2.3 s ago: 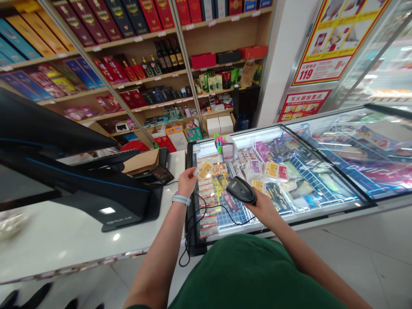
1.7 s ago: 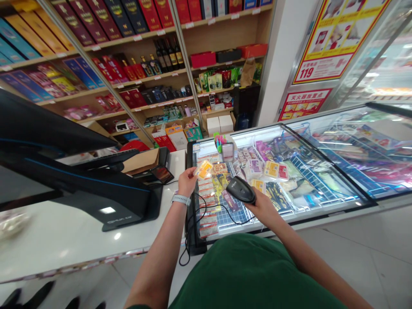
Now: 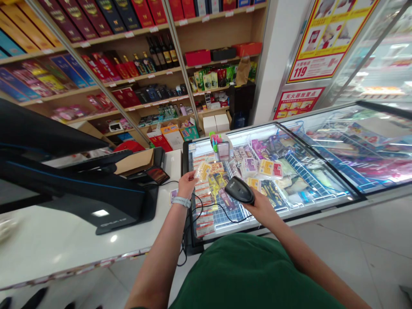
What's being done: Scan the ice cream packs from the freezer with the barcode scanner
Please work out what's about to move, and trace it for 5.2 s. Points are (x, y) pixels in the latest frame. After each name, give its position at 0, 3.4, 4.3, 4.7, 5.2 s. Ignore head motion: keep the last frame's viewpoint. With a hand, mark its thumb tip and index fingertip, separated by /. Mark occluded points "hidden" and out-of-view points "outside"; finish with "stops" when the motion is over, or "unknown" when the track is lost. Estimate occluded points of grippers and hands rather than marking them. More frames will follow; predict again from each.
black barcode scanner: (239, 191) (240, 197) (234, 198) stops
yellow-label pack: (203, 172) (252, 186) stops
left hand: (200, 179)/(198, 173) (233, 194)/(233, 195) (208, 202)/(208, 199) (196, 202)/(196, 196) (188, 201)/(180, 192)
right hand: (243, 201)/(241, 192) (244, 207)/(243, 201) (239, 208)/(237, 201) stops

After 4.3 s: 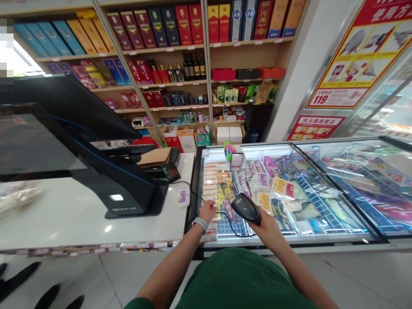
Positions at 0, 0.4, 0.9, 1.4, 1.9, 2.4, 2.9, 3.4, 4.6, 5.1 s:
purple-label pack: (183, 197) (183, 197) (184, 195) (185, 195) (187, 195) (185, 195) (192, 195) (203, 197) (213, 189) (213, 186)
left hand: (215, 208)/(215, 205) (203, 206)/(204, 200) (195, 204)/(189, 193) (188, 201)/(187, 195) (189, 202)/(185, 187) (182, 194)/(182, 189) (190, 194)/(186, 190) (203, 199)/(198, 194) (212, 196)/(207, 194) (210, 193)/(206, 188)

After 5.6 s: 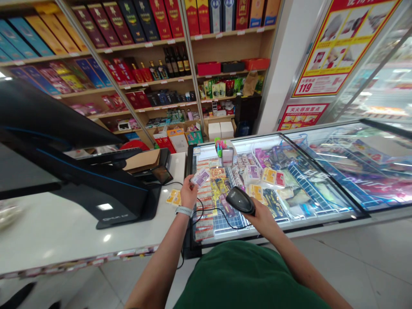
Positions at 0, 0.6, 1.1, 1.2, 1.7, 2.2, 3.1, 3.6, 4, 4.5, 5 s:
black barcode scanner: (240, 201) (240, 200) (240, 199) (240, 200) (240, 200) (240, 199) (240, 199) (240, 199) (239, 200) (236, 198) (230, 194)
right hand: (245, 212)/(245, 205) (244, 211)/(244, 205) (243, 211)/(243, 204) (243, 211)/(243, 204) (244, 210)/(242, 203) (244, 210)/(243, 203) (245, 210)/(243, 202) (244, 210)/(242, 202) (243, 211)/(241, 202) (240, 209)/(239, 200) (234, 204)/(232, 193)

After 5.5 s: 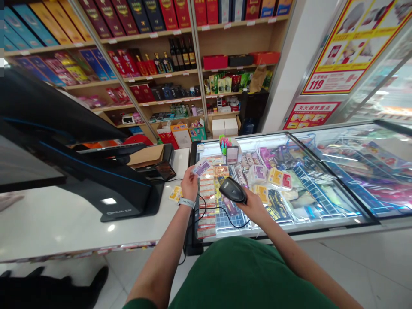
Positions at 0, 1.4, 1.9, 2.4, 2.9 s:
left hand: (197, 176)/(194, 167) (198, 176)/(195, 167) (198, 177)/(195, 168) (199, 177)/(196, 168) (205, 178)/(200, 169)

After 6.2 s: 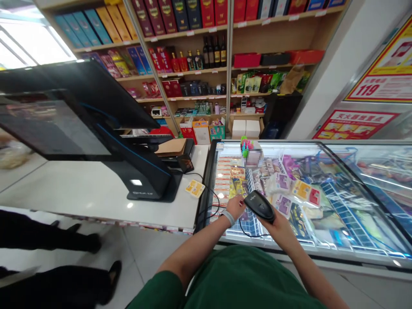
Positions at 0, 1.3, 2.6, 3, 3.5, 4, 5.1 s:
yellow-label pack: (196, 189) hidden (201, 191) (213, 193) (220, 191) (223, 189) (226, 185)
left hand: (244, 204)/(245, 204) (198, 196)/(205, 183) (197, 188)/(198, 184) (208, 191)/(209, 183) (214, 194)/(214, 185) (218, 193)/(215, 185) (221, 192)/(217, 182)

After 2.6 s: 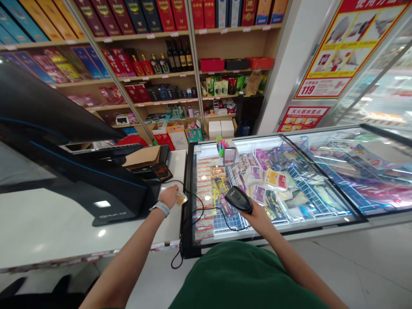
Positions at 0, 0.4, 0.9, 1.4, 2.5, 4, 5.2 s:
yellow-label pack: (181, 197) (194, 197) (200, 193) (202, 190) (205, 186) (207, 169) (208, 170)
left hand: (177, 195)/(178, 191) (189, 196)/(190, 188) (196, 197)/(194, 189) (199, 196)/(195, 188) (202, 195)/(197, 185) (203, 176)/(201, 166) (203, 177)/(201, 168)

